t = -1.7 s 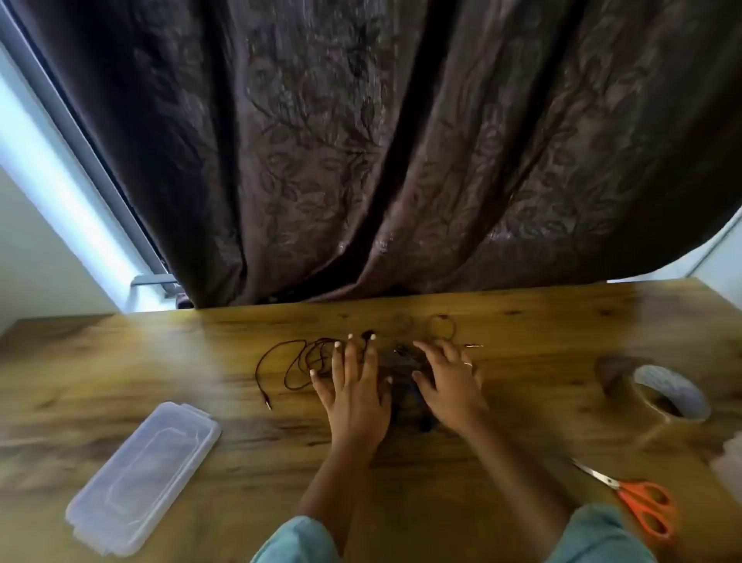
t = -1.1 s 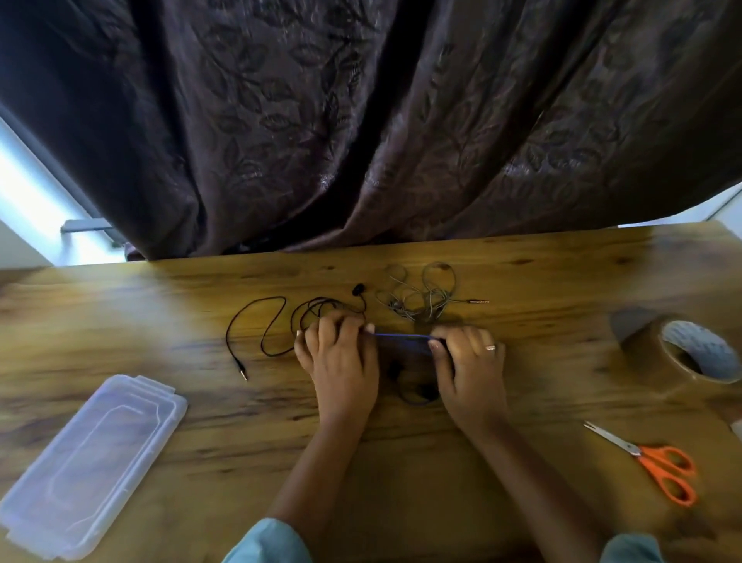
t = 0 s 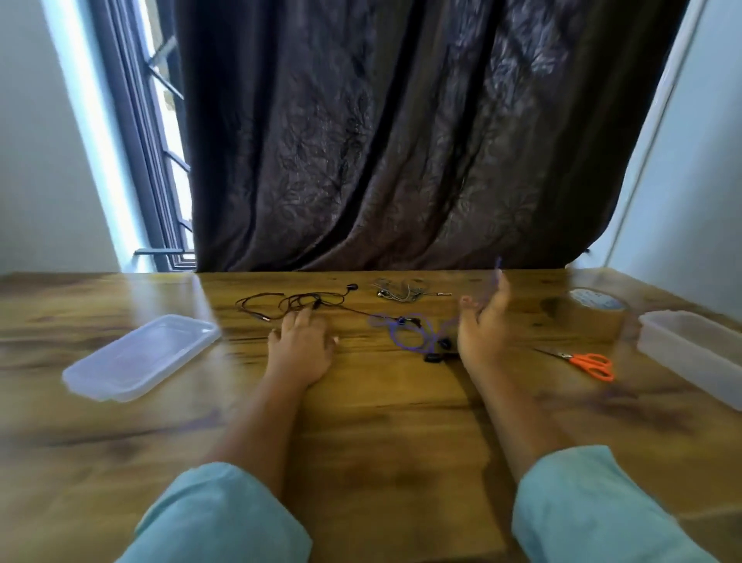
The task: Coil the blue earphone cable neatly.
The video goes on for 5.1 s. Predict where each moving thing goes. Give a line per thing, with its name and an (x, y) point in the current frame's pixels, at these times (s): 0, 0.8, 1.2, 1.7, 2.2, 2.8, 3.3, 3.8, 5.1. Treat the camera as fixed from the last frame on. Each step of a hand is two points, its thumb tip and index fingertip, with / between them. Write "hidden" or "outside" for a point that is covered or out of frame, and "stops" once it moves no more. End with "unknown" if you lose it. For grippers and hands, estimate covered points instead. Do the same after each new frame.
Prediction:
blue earphones: (427, 334) (435, 326) (430, 322) (404, 328) (373, 332) (365, 329) (391, 307) (394, 311) (407, 294)
left hand: (337, 334)/(329, 317) (377, 309)/(365, 291) (379, 302)/(378, 289) (376, 290)/(390, 296) (307, 274)/(324, 275) (329, 269)/(333, 247) (318, 282)/(326, 269) (366, 298)/(375, 277) (401, 282)/(414, 238)
right hand: (471, 298)/(501, 272) (449, 303)/(442, 305) (435, 283)/(420, 283) (436, 270)/(425, 269) (460, 301)/(467, 301) (367, 334)/(370, 284) (423, 269)/(427, 255) (412, 276)/(410, 269) (409, 271)/(404, 258)

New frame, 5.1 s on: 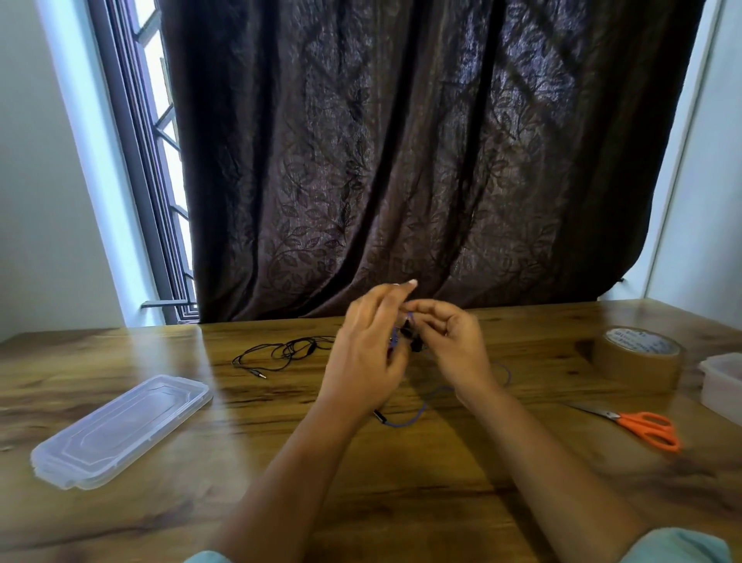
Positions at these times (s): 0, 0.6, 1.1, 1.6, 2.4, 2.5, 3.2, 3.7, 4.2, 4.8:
blue earphones: (406, 348) (398, 376) (385, 378) (399, 373) (386, 357) (389, 358) (384, 374) (388, 372) (367, 344) (397, 360)
left hand: (399, 334)/(411, 282) (407, 324)/(400, 342) (340, 298)/(344, 312) (288, 300)/(295, 305) (350, 302)/(367, 324) (346, 303)/(365, 318) (362, 300)/(377, 319) (398, 339)/(394, 356) (266, 300)/(282, 305) (417, 341)/(410, 315)
right hand: (409, 319)/(402, 305) (400, 340)/(399, 339) (415, 320)/(416, 334) (431, 324)/(426, 343) (391, 334)/(402, 350) (387, 348)/(401, 351) (412, 327)/(406, 340) (411, 316)/(402, 324) (431, 325)/(431, 338) (409, 338)/(401, 331)

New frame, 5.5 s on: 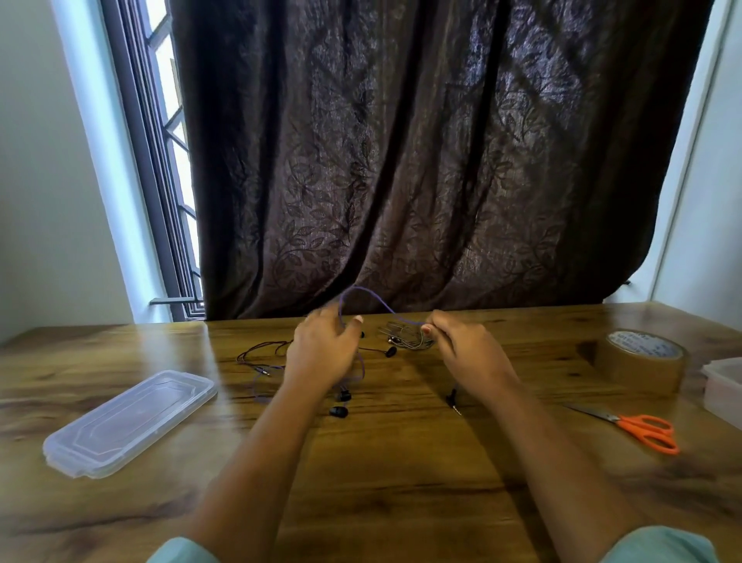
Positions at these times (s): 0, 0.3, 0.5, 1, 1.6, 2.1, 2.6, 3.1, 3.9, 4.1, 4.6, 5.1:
blue earphones: (365, 348) (350, 368) (306, 375) (349, 351) (369, 397) (381, 386) (370, 380) (368, 376) (385, 411) (378, 407) (362, 393) (354, 382)
left hand: (358, 317)/(342, 307) (413, 328)/(415, 305) (406, 329)/(399, 332) (300, 296)/(314, 306) (348, 321)/(355, 287) (395, 329)/(392, 345) (371, 314)/(389, 333) (369, 316)/(391, 331) (394, 341)/(398, 342) (404, 354)/(403, 368) (385, 310)/(385, 282) (349, 325)/(346, 297)
right hand: (425, 325)/(424, 332) (408, 335)/(399, 325) (406, 330)/(402, 333) (427, 322)/(427, 329) (418, 333)/(413, 338) (412, 334)/(407, 332) (433, 324)/(418, 320) (457, 327)/(441, 327) (411, 336)/(408, 333) (409, 341)/(411, 342) (386, 356)/(370, 362) (367, 381)/(383, 398)

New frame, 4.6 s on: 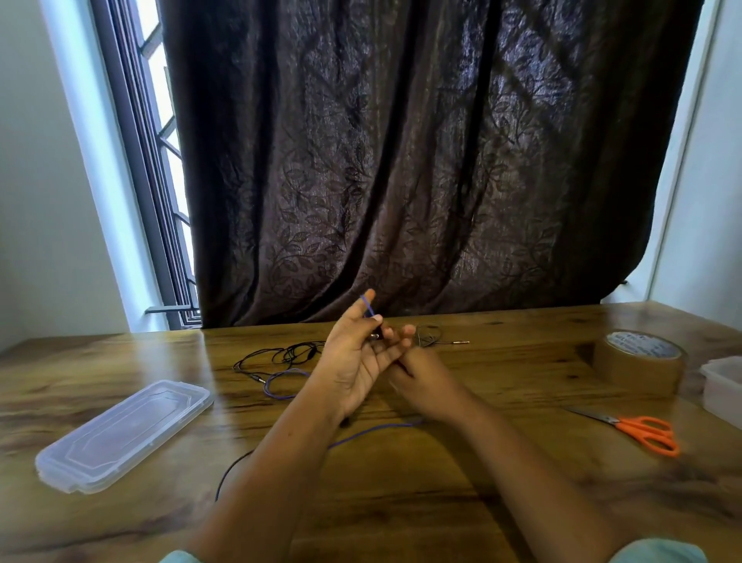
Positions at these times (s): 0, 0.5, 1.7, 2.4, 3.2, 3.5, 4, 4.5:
blue earphones: (359, 400) (352, 389) (355, 385) (395, 378) (357, 379) (383, 380) (380, 358) (352, 366)
left hand: (381, 316)/(380, 288) (345, 332)/(343, 303) (353, 334)/(342, 298) (395, 336)/(425, 352) (349, 301)/(376, 351) (400, 333)/(422, 352) (389, 321)/(403, 304) (353, 334)/(356, 307)
right hand: (383, 362)/(367, 368) (364, 388)/(380, 405) (357, 383)/(367, 403) (407, 330)/(409, 340) (380, 353)/(381, 353) (412, 324)/(409, 327) (392, 344)/(385, 361) (360, 371)/(359, 392)

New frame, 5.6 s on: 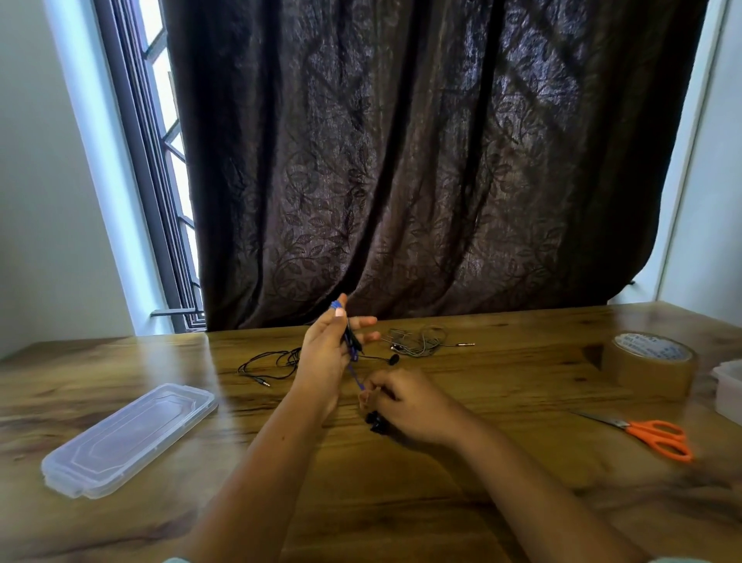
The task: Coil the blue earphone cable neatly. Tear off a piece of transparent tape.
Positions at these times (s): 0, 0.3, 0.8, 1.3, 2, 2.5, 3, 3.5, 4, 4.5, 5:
blue earphones: (354, 354) (360, 354) (398, 360) (394, 349) (397, 366) (399, 404) (399, 405) (418, 410) (441, 410) stops
brown tape roll: (649, 364) (649, 364) (649, 364) (649, 364) (649, 364) (649, 364) (649, 364) (649, 364) (649, 364) (643, 361) (578, 346)
left hand: (341, 309)/(350, 293) (359, 330)/(372, 351) (393, 328)/(416, 355) (383, 315)/(408, 320) (380, 340)/(394, 359) (386, 385)/(376, 392) (385, 377)/(382, 385) (397, 358)/(396, 367) (572, 463)/(568, 458) (545, 434)/(543, 435) (508, 394)/(511, 385)
right hand: (358, 389)/(365, 406) (371, 372)/(374, 383) (410, 326)/(401, 336) (406, 322)/(380, 334) (408, 345)/(394, 359) (410, 386)/(409, 387) (413, 373)/(408, 380) (439, 370)/(430, 373) (616, 402)/(601, 395) (645, 378)/(652, 340) (571, 336)/(575, 332)

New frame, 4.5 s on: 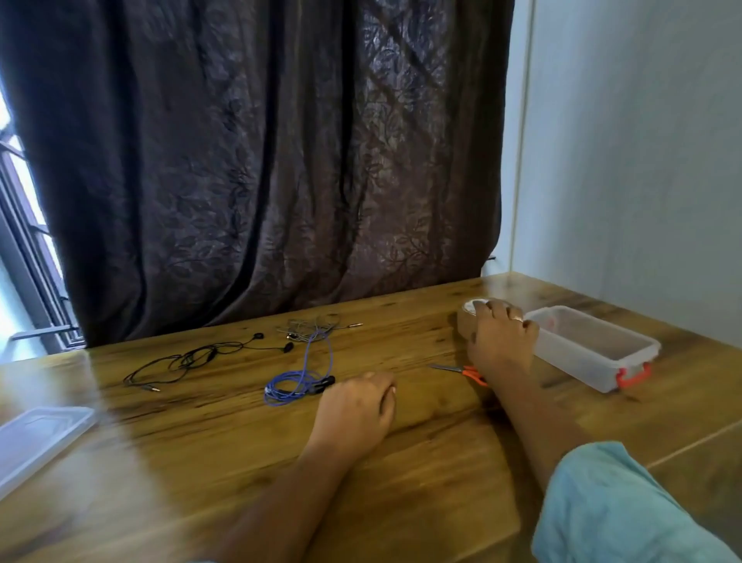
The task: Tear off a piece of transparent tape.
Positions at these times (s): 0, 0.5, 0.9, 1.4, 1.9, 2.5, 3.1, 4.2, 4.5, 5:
brown tape roll: (478, 319) (436, 314) (354, 318) (330, 332) (300, 316) (335, 302) (333, 318) (328, 310) (322, 318) (320, 320)
left hand: (394, 385)/(396, 386) (369, 359)/(373, 352) (346, 319)/(311, 289) (293, 330)/(297, 313) (274, 329)/(264, 300) (339, 325)/(328, 315) (325, 320)/(328, 323) (319, 322)/(321, 303) (301, 315)/(316, 313) (303, 317)/(311, 316)
right hand: (475, 332)/(480, 302) (427, 307)/(433, 303) (375, 284)/(370, 296) (339, 296)/(328, 309) (320, 334)/(309, 314) (349, 294)/(335, 293) (334, 297)/(320, 304) (322, 325)/(318, 300) (315, 340)/(313, 314) (317, 350)/(313, 312)

